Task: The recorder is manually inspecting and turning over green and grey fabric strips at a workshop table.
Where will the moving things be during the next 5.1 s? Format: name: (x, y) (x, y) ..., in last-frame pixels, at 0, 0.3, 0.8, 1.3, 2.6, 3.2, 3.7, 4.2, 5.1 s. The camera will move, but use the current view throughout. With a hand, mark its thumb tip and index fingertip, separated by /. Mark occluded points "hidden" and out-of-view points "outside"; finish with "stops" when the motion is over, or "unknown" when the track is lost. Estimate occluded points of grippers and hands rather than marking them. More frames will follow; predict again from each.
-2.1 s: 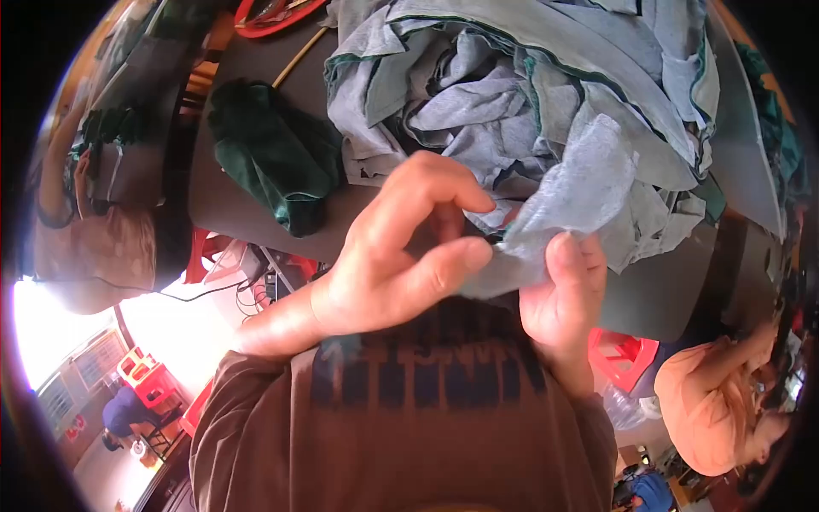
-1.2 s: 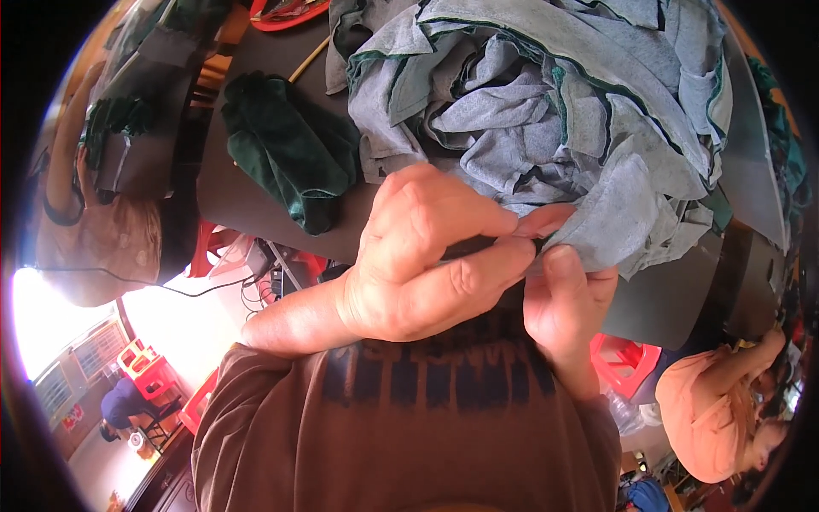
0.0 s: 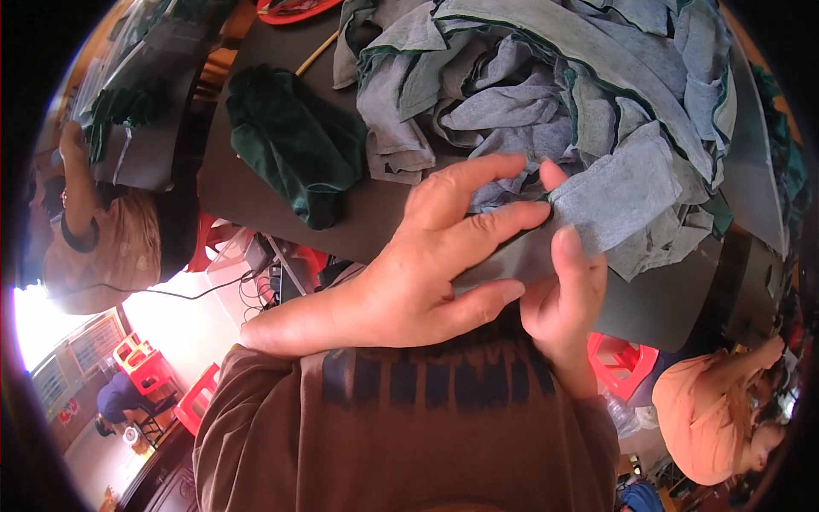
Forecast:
green velvet strip with grey backing: (582, 220) (585, 221) (579, 217) (587, 220) (545, 192) (515, 220) (489, 208) (480, 217) (474, 291)
left hand: (499, 284)/(532, 210) (503, 293)/(531, 239) (501, 282)/(530, 237) (489, 281)/(530, 240) (492, 341)/(512, 252) (475, 229)/(502, 215) (496, 218)/(525, 204) (479, 241)/(522, 220) (468, 333)/(476, 318)
right hand: (576, 234)/(547, 174) (572, 238)/(528, 180) (583, 244)/(530, 161) (580, 239)/(524, 161) (555, 229)/(491, 160) (519, 249)/(522, 162) (463, 230)/(460, 162) (498, 240)/(488, 171) (497, 292)/(502, 263)

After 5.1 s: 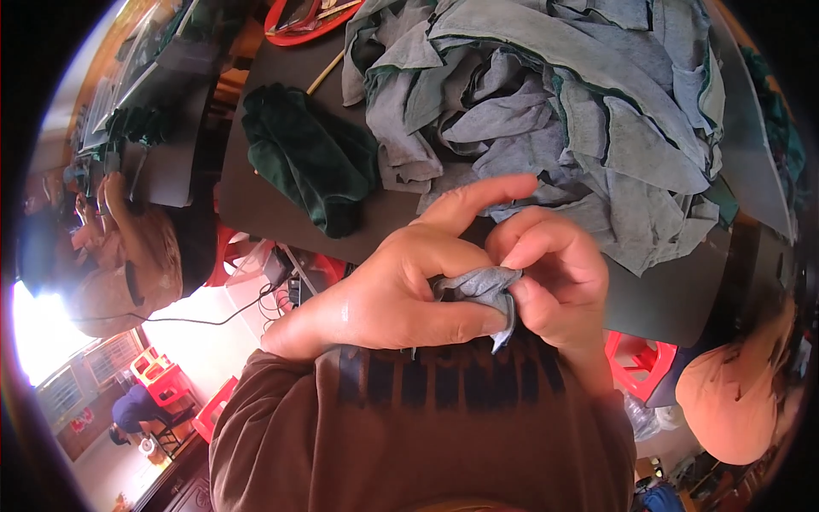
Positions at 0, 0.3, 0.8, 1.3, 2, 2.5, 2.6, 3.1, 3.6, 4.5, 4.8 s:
green velvet strip with grey backing: (484, 289) (490, 277) (490, 261) (498, 246) (494, 261) (496, 253) (495, 254) (501, 248) (484, 263) (523, 281) (508, 276)
left hand: (480, 330)/(486, 315) (483, 300)/(486, 271) (474, 262)/(487, 240) (475, 245)/(498, 218) (492, 275)/(503, 246) (494, 258)/(493, 235) (491, 256)/(488, 235) (512, 242)/(510, 223) (477, 260)/(505, 234) (525, 267)/(538, 241) (512, 254)/(521, 232)
right hand: (505, 290)/(508, 261) (508, 286)/(525, 259) (502, 278)/(521, 271) (487, 282)/(507, 273) (523, 271)/(533, 256) (510, 271)/(522, 258) (509, 276)/(523, 257) (512, 259)/(525, 245) (512, 273)/(521, 269) (541, 268)/(561, 246) (528, 259)/(549, 224)

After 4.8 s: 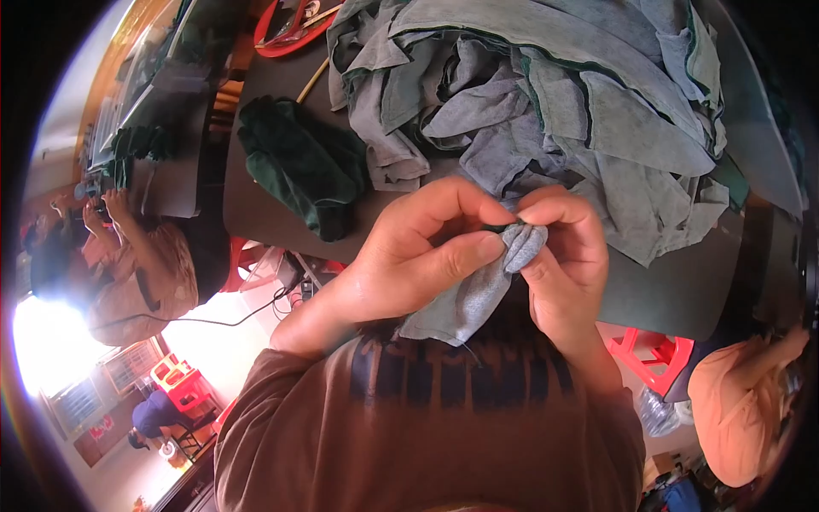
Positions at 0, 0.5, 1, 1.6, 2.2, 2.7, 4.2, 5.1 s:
green velvet strip with grey backing: (493, 271) (508, 226) (516, 216) (550, 245) (561, 244) (541, 247) (609, 220) (538, 211)
left hand: (495, 248)/(506, 225) (484, 224)/(470, 207) (389, 192)/(410, 191) (478, 253)/(514, 240) (473, 254)/(532, 240) (466, 230)/(518, 198) (510, 284)/(581, 250) (464, 300)/(538, 218)
right hand: (513, 252)/(533, 215) (517, 245)/(531, 206) (600, 226)/(577, 216) (599, 217)/(564, 238) (611, 205)/(583, 210) (528, 291)/(545, 207) (647, 189)/(573, 173) (543, 224)/(463, 190)

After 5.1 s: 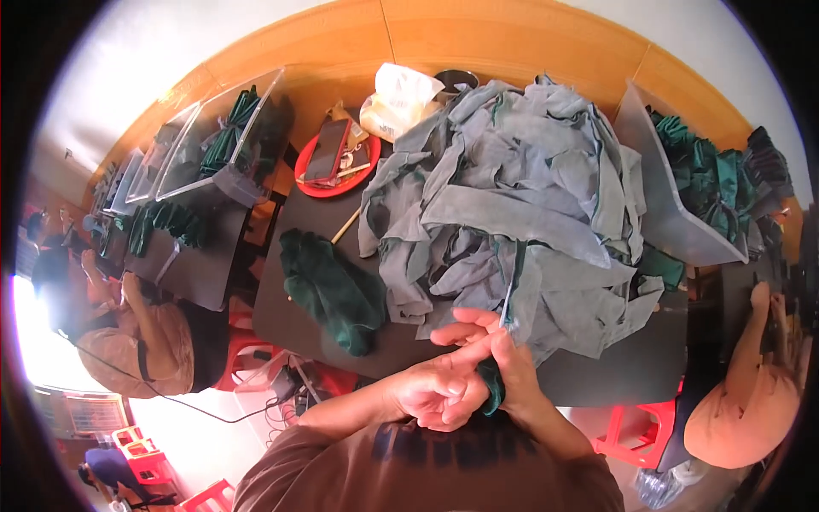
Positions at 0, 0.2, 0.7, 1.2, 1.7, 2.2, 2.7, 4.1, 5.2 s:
green velvet strip with grey backing: (507, 326) (516, 326) (482, 315) (491, 321) (552, 374) (564, 379) (523, 337) (474, 318) (467, 347)
left hand: (462, 385)/(508, 332) (455, 393)/(506, 337) (446, 385)/(483, 318) (483, 396)/(493, 336) (526, 408)/(549, 374) (545, 388)/(561, 374) (506, 339)/(526, 341) (478, 307)/(484, 309) (473, 373)/(492, 354)
right hand: (510, 332)/(457, 317) (544, 309)/(486, 290) (495, 305)/(449, 301) (487, 342)/(444, 316) (600, 341)/(558, 322) (580, 353)/(538, 338) (569, 337)/(505, 286) (513, 332)/(503, 275) (493, 354)/(481, 320)

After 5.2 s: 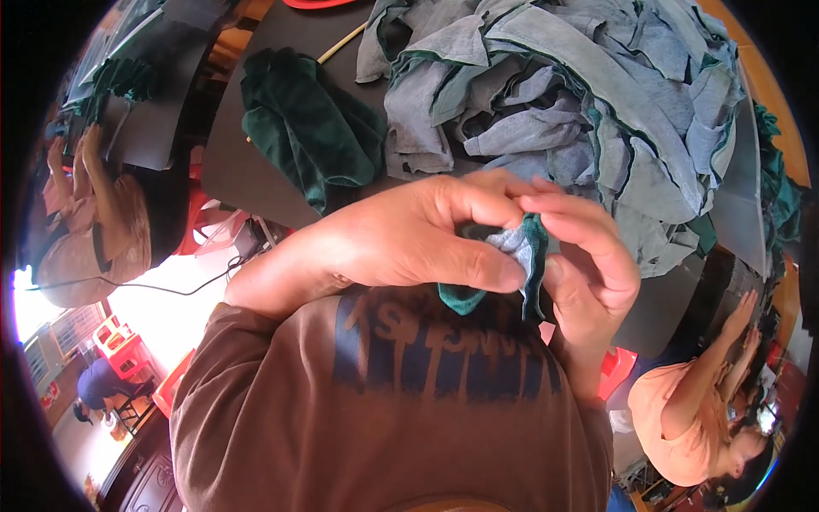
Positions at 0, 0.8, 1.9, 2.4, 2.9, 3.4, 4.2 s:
green velvet strip with grey backing: (509, 253) (521, 241) (544, 221) (526, 226) (566, 232) (526, 250) (453, 205)
left hand: (512, 295)/(539, 270) (515, 261)/(532, 241) (530, 200)/(536, 177) (531, 215)/(551, 190) (515, 261)/(543, 238) (536, 240)/(537, 210) (366, 112)/(405, 145)
right hand: (542, 273)/(542, 221) (544, 252)/(560, 227) (528, 249)/(579, 201) (527, 238)/(559, 222) (559, 248)/(594, 224) (548, 243)/(566, 200) (531, 251)/(536, 205)

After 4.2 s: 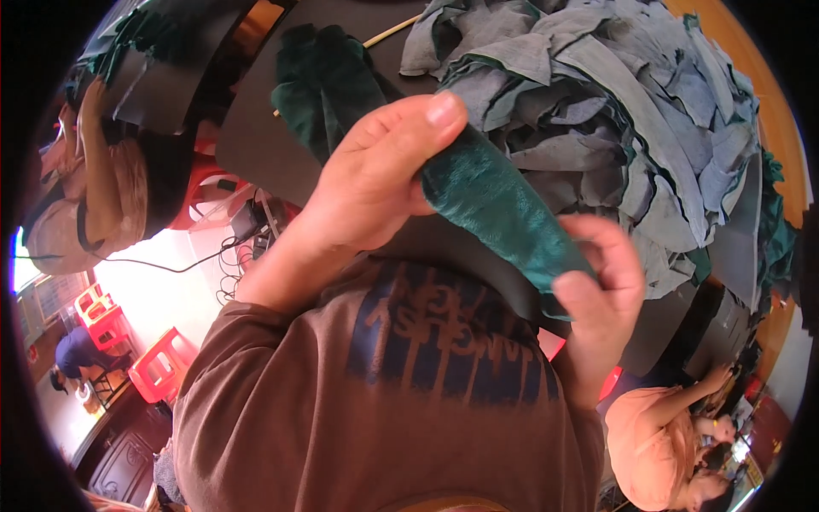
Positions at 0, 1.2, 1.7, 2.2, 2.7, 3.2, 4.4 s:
green velvet strip with grey backing: (499, 211) (504, 192) (495, 217) (426, 160) (383, 111) stops
left hand: (440, 106)/(464, 145) (485, 213)/(473, 198) (479, 213)/(467, 209) (426, 175)/(422, 99) (406, 134)/(379, 41) unknown
right hand: (564, 264)/(570, 221) (503, 215)/(514, 220) (506, 228)/(521, 185) (425, 218)/(437, 195) (459, 240)/(466, 208) (488, 168)/(485, 135) (528, 249)/(536, 223)

